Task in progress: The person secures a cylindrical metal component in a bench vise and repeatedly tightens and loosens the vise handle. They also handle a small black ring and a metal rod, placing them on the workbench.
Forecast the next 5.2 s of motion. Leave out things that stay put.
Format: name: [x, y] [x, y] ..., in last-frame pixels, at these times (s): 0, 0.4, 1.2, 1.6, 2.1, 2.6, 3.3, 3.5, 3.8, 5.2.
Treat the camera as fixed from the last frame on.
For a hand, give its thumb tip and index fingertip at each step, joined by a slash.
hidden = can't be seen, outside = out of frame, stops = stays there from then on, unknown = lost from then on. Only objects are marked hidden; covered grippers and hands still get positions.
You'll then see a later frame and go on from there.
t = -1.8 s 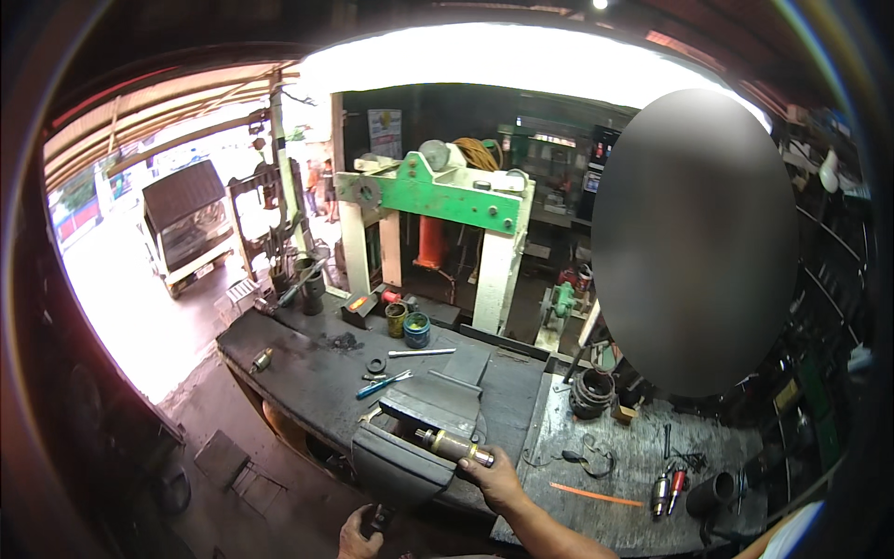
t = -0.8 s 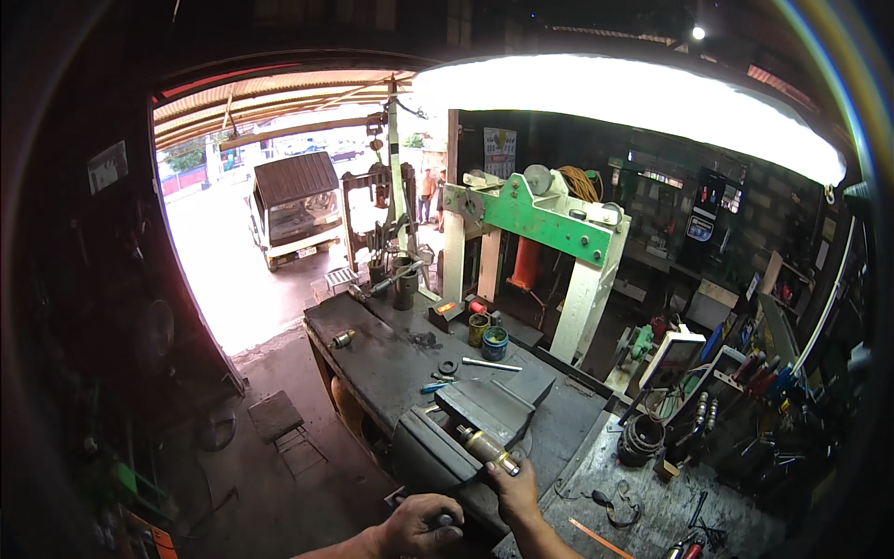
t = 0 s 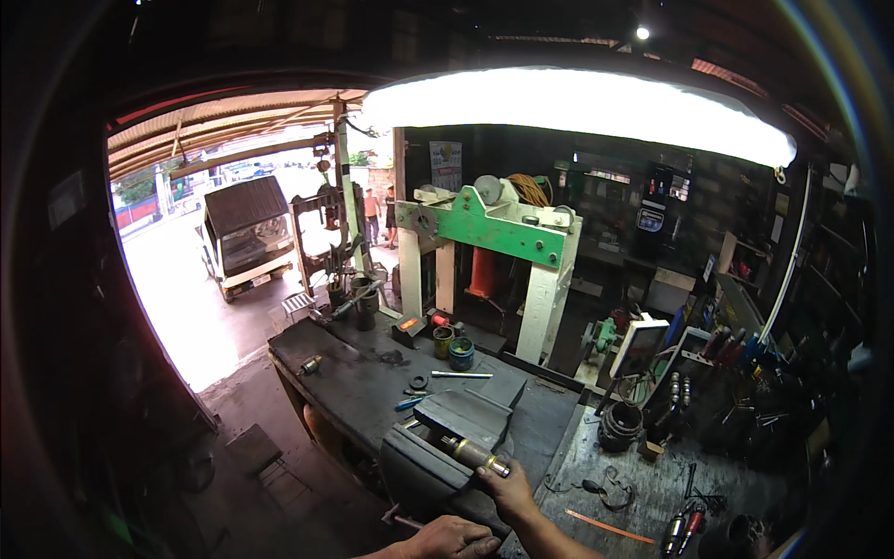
orange hacksaw blade: [609, 527] [609, 527] [614, 529] [621, 533] [526, 472] [509, 500] [512, 470] [511, 472] hidden hidden
left hand: [496, 544]/[479, 548] [424, 513]/[416, 518] [474, 435]/[466, 421] [474, 439]/[467, 432] [476, 444]/[468, 437] [491, 509]/[492, 495] [518, 372]/[511, 365] [511, 380]/[505, 371] [517, 388]/[511, 382] [520, 389]/[513, 385]
right hand: [478, 468]/[489, 461] [484, 487]/[493, 474] [576, 515]/[577, 511] [581, 514]/[582, 512] [531, 483]/[533, 475] [496, 521]/[497, 501] [513, 483]/[513, 488] [512, 484]/[519, 491] [511, 477]/[520, 482] [516, 473]/[522, 476]

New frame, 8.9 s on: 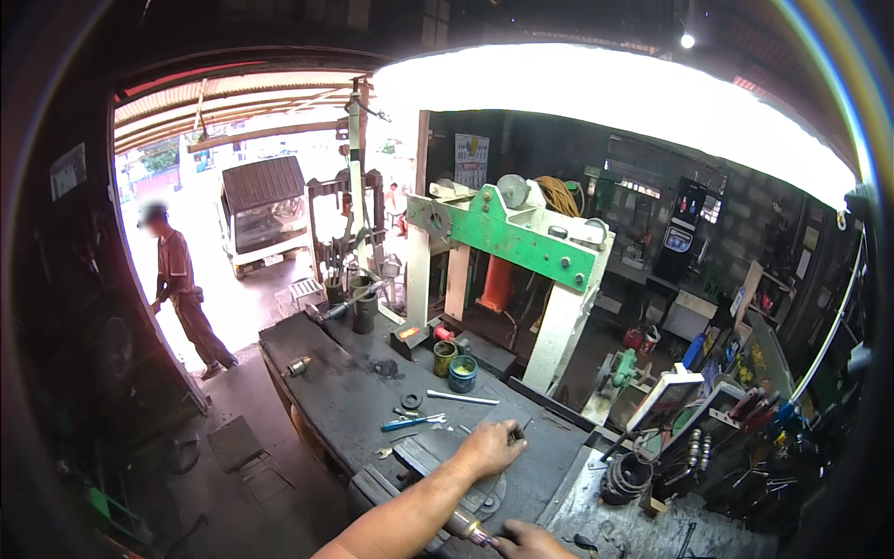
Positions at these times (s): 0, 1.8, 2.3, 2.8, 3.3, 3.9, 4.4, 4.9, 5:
orange hacksaw blade: hidden [489, 543] [496, 547] [489, 542] [488, 541] outside outside outside outside
right hand: [492, 544]/[497, 541] [492, 541]/[493, 538] [499, 546]/[509, 547] [493, 540]/[498, 540] [488, 539]/[496, 540] [506, 546]/[514, 549] [498, 543]/[502, 545] [493, 540]/[494, 544] [490, 531]/[501, 538]

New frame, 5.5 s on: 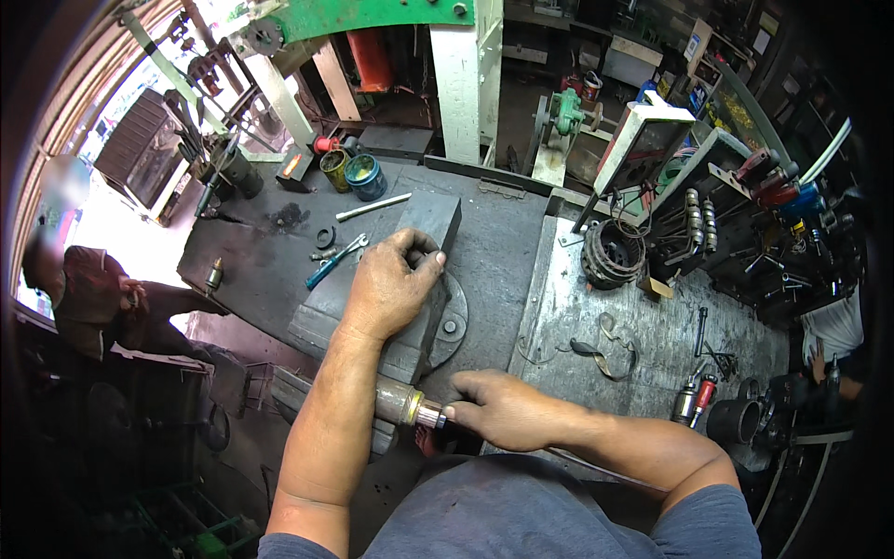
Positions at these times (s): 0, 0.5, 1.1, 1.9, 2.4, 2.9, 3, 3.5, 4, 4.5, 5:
orange hacksaw blade: [564, 454] [564, 455] [569, 455] [575, 459] [577, 470] [577, 470] [579, 470] [569, 467] stops

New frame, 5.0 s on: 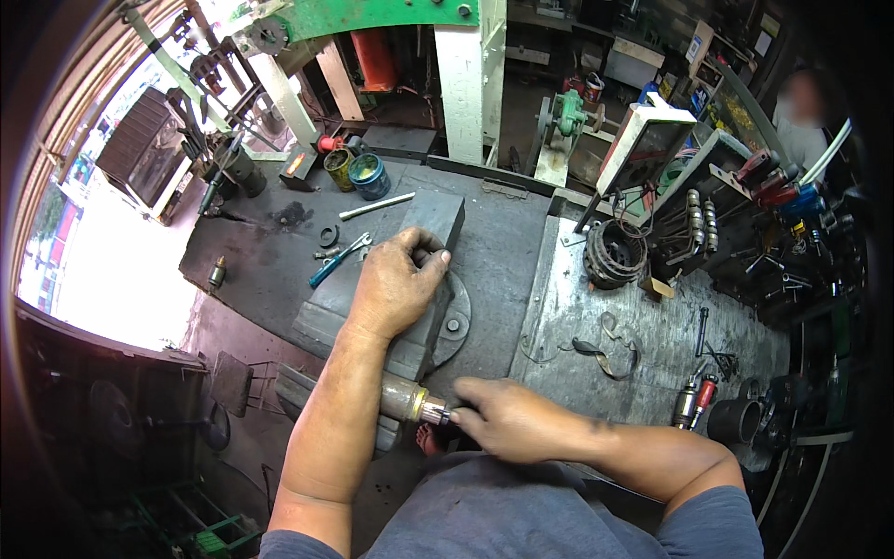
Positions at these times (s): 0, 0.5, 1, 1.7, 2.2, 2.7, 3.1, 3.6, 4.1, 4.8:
orange hacksaw blade: [570, 467] [581, 454] [575, 443] [567, 446] [567, 447] [571, 445] [572, 446] [523, 417] hidden hidden
left hand: [442, 259]/[432, 252] [439, 266]/[427, 261] [440, 264]/[428, 257] [438, 262]/[426, 254] [438, 261]/[427, 257] [439, 260]/[427, 256] [440, 261]/[427, 256] [442, 257]/[426, 247] [432, 252]/[418, 248] [338, 323]/[322, 300]
right hand: [450, 415]/[465, 411] [463, 412]/[472, 415] [452, 409]/[467, 410] [454, 407]/[464, 409] [449, 407]/[462, 408] [453, 407]/[462, 408] [455, 407]/[465, 407] [524, 422]/[531, 414] [546, 432]/[550, 414] [558, 387]/[556, 370]

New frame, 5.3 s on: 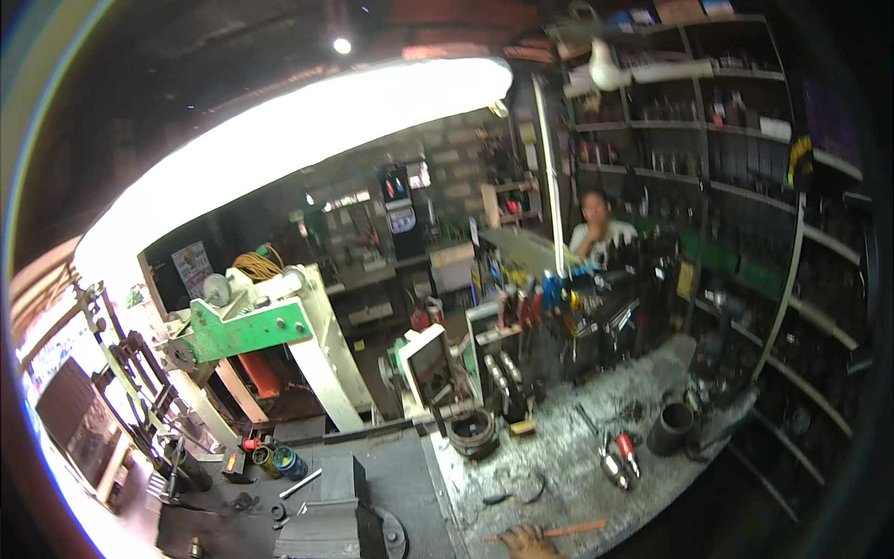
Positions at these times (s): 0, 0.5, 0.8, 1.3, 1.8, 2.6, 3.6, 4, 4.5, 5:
left hand: outside outside outside outside outside outside outside outside outside/[264, 550] outside/[256, 555]
right hand: [508, 546]/[502, 533] [512, 541]/[507, 532] [512, 540]/[508, 530] [514, 543]/[511, 534] [518, 537]/[517, 524] [513, 542]/[510, 534] [521, 538]/[520, 525] [512, 541]/[511, 532] stops

